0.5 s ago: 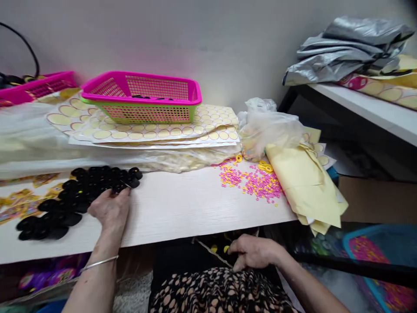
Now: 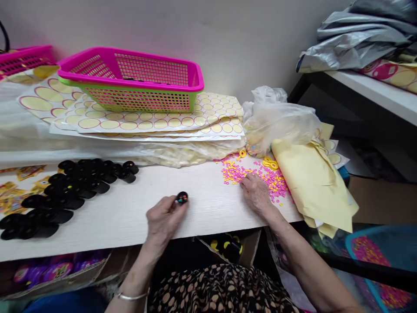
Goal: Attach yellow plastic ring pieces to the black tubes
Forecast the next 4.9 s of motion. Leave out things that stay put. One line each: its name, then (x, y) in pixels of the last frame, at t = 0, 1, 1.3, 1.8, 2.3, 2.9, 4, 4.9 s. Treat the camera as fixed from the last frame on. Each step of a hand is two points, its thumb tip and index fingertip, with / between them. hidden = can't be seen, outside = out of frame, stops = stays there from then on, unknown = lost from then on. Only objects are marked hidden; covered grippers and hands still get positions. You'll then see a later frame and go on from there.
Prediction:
black tube: (182, 198) (205, 201) (204, 202) (198, 207) (205, 202) (204, 199) (208, 205) (214, 204)
yellow plastic ring cap: (242, 154) (242, 154) (242, 154) (242, 154) (242, 154) (245, 154) (212, 202) (216, 200)
left hand: (185, 202)/(181, 202) (212, 207)/(208, 201) (208, 207)/(209, 206) (204, 204)/(207, 205) (211, 208)/(207, 201) (211, 204)/(207, 198) (214, 209)/(215, 204) (214, 195)/(216, 201)
right hand: (245, 184)/(243, 187) (221, 197)/(218, 200) (208, 199)/(206, 204) (204, 203)/(202, 205) (238, 160)/(240, 159) (247, 156)/(242, 158) (212, 208)/(211, 206) (211, 203)/(214, 198)

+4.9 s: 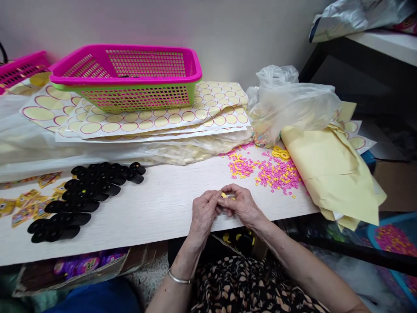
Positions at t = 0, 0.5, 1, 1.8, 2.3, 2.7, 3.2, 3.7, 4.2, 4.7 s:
black tube: (222, 201) (220, 199) (221, 204) (222, 203) (226, 201) (225, 201) (233, 224) (270, 261) (270, 264) (268, 271)
yellow plastic ring cap: (224, 196) (220, 196) (221, 201) (222, 200) (226, 198) (225, 198) (235, 223) (276, 264) (276, 269) (274, 274)
left hand: (222, 192)/(224, 197) (222, 191)/(223, 197) (222, 192)/(224, 197) (220, 192)/(223, 198) (228, 193)/(225, 202) (226, 191)/(225, 200) (248, 232)/(242, 216) (281, 260)/(282, 257) (292, 282)/(282, 263) (286, 276)/(283, 270)
right hand: (219, 200)/(221, 194) (217, 194)/(222, 195) (219, 189)/(222, 197) (221, 190)/(223, 197) (218, 206)/(222, 200) (219, 204)/(223, 199) (249, 243)/(239, 218) (272, 280)/(258, 239) (279, 294)/(260, 244) (269, 286)/(261, 252)

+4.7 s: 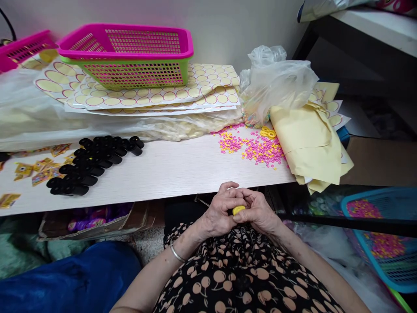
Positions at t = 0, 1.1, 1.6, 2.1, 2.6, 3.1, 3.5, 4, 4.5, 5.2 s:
black tube: hidden (61, 198) (85, 196) (116, 192) (207, 163) stops
left hand: (250, 214)/(249, 212) (83, 193)/(63, 197) (91, 196)/(81, 193) (120, 193)/(111, 188) (207, 169)/(208, 163) (213, 168)/(211, 162) (213, 169)/(211, 161) (217, 167)/(213, 163) (213, 167)/(212, 165) (213, 167)/(209, 157)
right hand: (235, 219)/(233, 199) (227, 222)/(226, 213) unknown

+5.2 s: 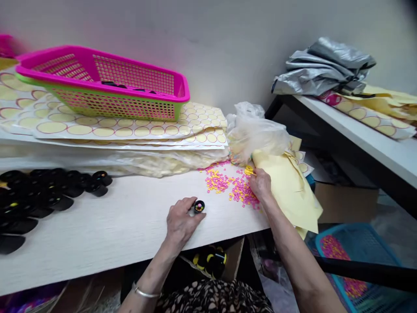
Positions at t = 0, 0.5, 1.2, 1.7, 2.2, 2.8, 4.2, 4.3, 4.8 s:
yellow plastic ring cap: (250, 171) (250, 170) (230, 212) (218, 208) (198, 208) (201, 210) (202, 206) (203, 207) (201, 209)
left hand: (201, 213)/(198, 200) (201, 213)/(200, 205) (202, 215)/(200, 206) (205, 216)/(201, 209) (200, 216)/(201, 210) (200, 204)/(203, 205) (200, 201)/(198, 210) (200, 201)/(199, 210) (199, 201)/(201, 211)
right hand: (254, 176)/(252, 173) (253, 173)/(249, 173) (233, 209)/(231, 209) (218, 214)/(217, 211) (199, 214)/(200, 213) (200, 203)/(199, 208) (193, 212)/(201, 209) (194, 213)/(200, 210) (200, 205)/(202, 210)

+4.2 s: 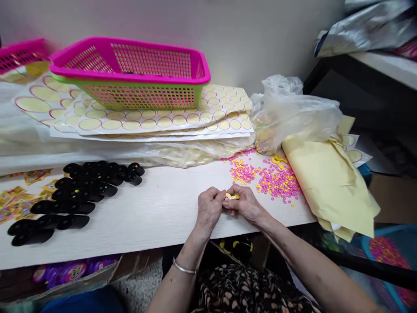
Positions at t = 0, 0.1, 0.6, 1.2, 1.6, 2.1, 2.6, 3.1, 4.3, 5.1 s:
black tube: (228, 201) (229, 201) (228, 205) (228, 212) (229, 210) (229, 211) (229, 213) (227, 205) (227, 209) (229, 209)
yellow plastic ring cap: (229, 197) (231, 198) (229, 200) (229, 207) (230, 208) (230, 208) (229, 210) (230, 203) (229, 207) (231, 208)
left hand: (227, 192)/(225, 200) (227, 192)/(226, 200) (227, 193)/(229, 202) (226, 199)/(228, 206) (228, 199)/(230, 205) (226, 200)/(229, 209) (235, 223)/(231, 202) (237, 214)/(231, 205) (238, 215)/(235, 209) (237, 216)/(234, 210)
right hand: (222, 203)/(228, 200) (222, 204)/(227, 201) (227, 196)/(229, 200) (228, 199)/(227, 206) (228, 199)/(229, 208) (227, 199)/(230, 209) (235, 203)/(235, 209) (242, 200)/(243, 202) (233, 208)/(229, 214) (249, 221)/(248, 211)

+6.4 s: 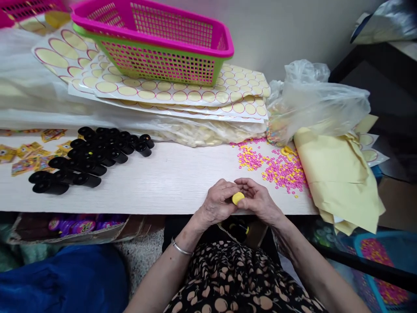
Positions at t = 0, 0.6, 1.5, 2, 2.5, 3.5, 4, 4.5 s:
bunch of black tubes: (92, 158) (92, 158) (102, 157) (100, 158) (97, 160) (111, 157) (128, 162) (157, 162)
left hand: (242, 200)/(241, 196) (103, 188)/(90, 188) (40, 164)/(60, 160) unknown
right hand: (233, 204)/(235, 183) (256, 233)/(242, 225) unknown

